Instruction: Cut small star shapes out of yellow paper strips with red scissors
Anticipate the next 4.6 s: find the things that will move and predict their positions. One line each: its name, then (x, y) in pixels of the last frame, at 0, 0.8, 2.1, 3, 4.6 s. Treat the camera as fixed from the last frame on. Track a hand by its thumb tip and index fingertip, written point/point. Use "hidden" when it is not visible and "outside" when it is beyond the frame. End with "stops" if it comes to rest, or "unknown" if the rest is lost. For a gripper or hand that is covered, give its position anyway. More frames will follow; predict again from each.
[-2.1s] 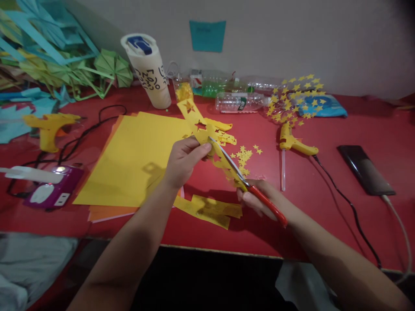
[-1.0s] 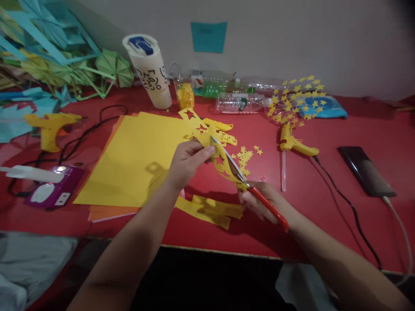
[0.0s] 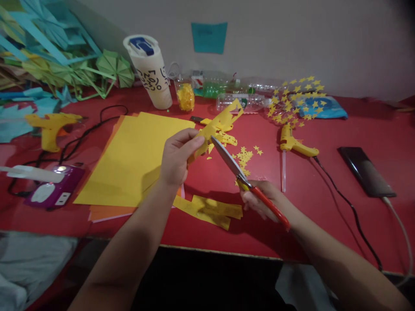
left hand: (205, 138)/(202, 145) (205, 137)/(202, 137) (206, 139)/(207, 155) (204, 141)/(207, 152) (209, 140)/(207, 160)

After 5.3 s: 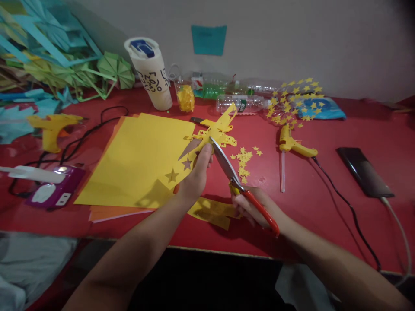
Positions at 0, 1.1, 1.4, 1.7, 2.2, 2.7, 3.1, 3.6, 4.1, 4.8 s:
left hand: (209, 140)/(210, 161) (209, 142)/(211, 161) (204, 141)/(207, 152) (202, 135)/(199, 151) (202, 137)/(204, 143) (203, 138)/(205, 145) (203, 138)/(204, 146) (204, 139)/(204, 147) stops
right hand: (229, 196)/(241, 209) (232, 194)/(244, 207) (231, 194)/(245, 206) (229, 194)/(244, 206) (228, 192)/(246, 204) (234, 194)/(243, 204) (232, 196)/(244, 202) (234, 194)/(245, 202) (231, 193)/(249, 203) (233, 194)/(250, 204)

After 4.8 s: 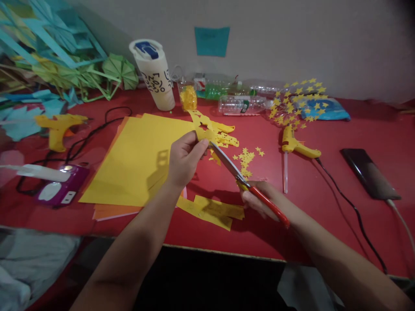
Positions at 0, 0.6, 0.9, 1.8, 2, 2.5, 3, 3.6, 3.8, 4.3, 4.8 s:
yellow paper strip with star cutouts: (207, 136) (207, 136) (206, 136) (215, 141) (215, 141) (215, 141) (215, 142) (214, 142) (211, 137) (211, 134) (213, 132)
left hand: (207, 140)/(205, 150) (207, 139)/(203, 151) (205, 140)/(205, 149) (214, 143)/(213, 157) (213, 143)/(213, 157) (211, 143)/(213, 157) (214, 145)/(214, 160) (212, 143)/(213, 154) (208, 141)/(208, 152) (211, 141)/(212, 151) (206, 139)/(205, 146)

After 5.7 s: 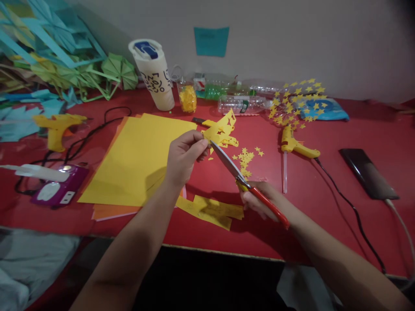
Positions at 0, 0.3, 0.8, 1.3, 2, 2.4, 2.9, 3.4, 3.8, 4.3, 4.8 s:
yellow paper strip with star cutouts: (214, 133) (216, 135) (216, 135) (214, 134) (212, 136) (211, 137) (211, 136) (217, 132) (220, 138) (221, 135) (231, 141)
left hand: (206, 141)/(205, 149) (206, 144)/(206, 150) (206, 143)/(205, 150) (205, 142)/(203, 148) (210, 145)/(205, 153) (211, 145)/(205, 153) (212, 146)/(205, 154) (208, 144)/(205, 149) (215, 147)/(211, 151) (206, 142)/(204, 149) (206, 147)/(204, 153)

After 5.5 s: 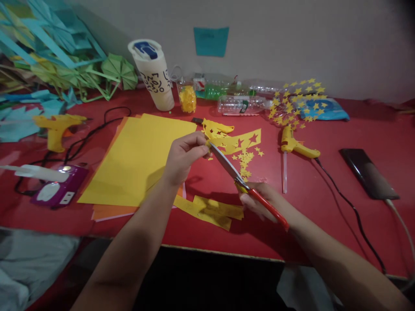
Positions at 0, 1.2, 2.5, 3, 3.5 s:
yellow paper strip with star cutouts: (230, 143) (221, 147) (227, 142) (225, 138) (229, 138)
right hand: (232, 198)/(249, 205) (234, 197)/(254, 206) (240, 196)/(247, 207) (240, 194)/(245, 208) (237, 195)/(249, 208)

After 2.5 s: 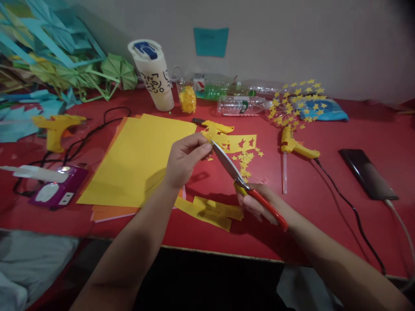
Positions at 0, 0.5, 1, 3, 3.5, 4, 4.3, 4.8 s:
red and yellow handled scissors: (248, 188) (247, 189) (247, 189) (355, 139) (352, 137) (290, 148) (273, 142) (255, 123)
yellow paper strip with star cutouts: (227, 143) (225, 138) (229, 139) (241, 179) (222, 176) (193, 137) (199, 153) (210, 139)
left hand: (210, 145)/(208, 156) (212, 145)/(211, 156) (212, 145)/(212, 158) (238, 164)/(234, 171) (231, 172)/(233, 175) (202, 120)/(202, 122) (193, 146)/(205, 131) (212, 145)/(211, 130)
right hand: (240, 197)/(247, 208) (240, 195)/(246, 209) (237, 195)/(249, 209) (284, 145)/(275, 166) (282, 142)/(279, 162) (262, 156)/(275, 165) (268, 153)/(271, 154) (256, 135)/(257, 131)

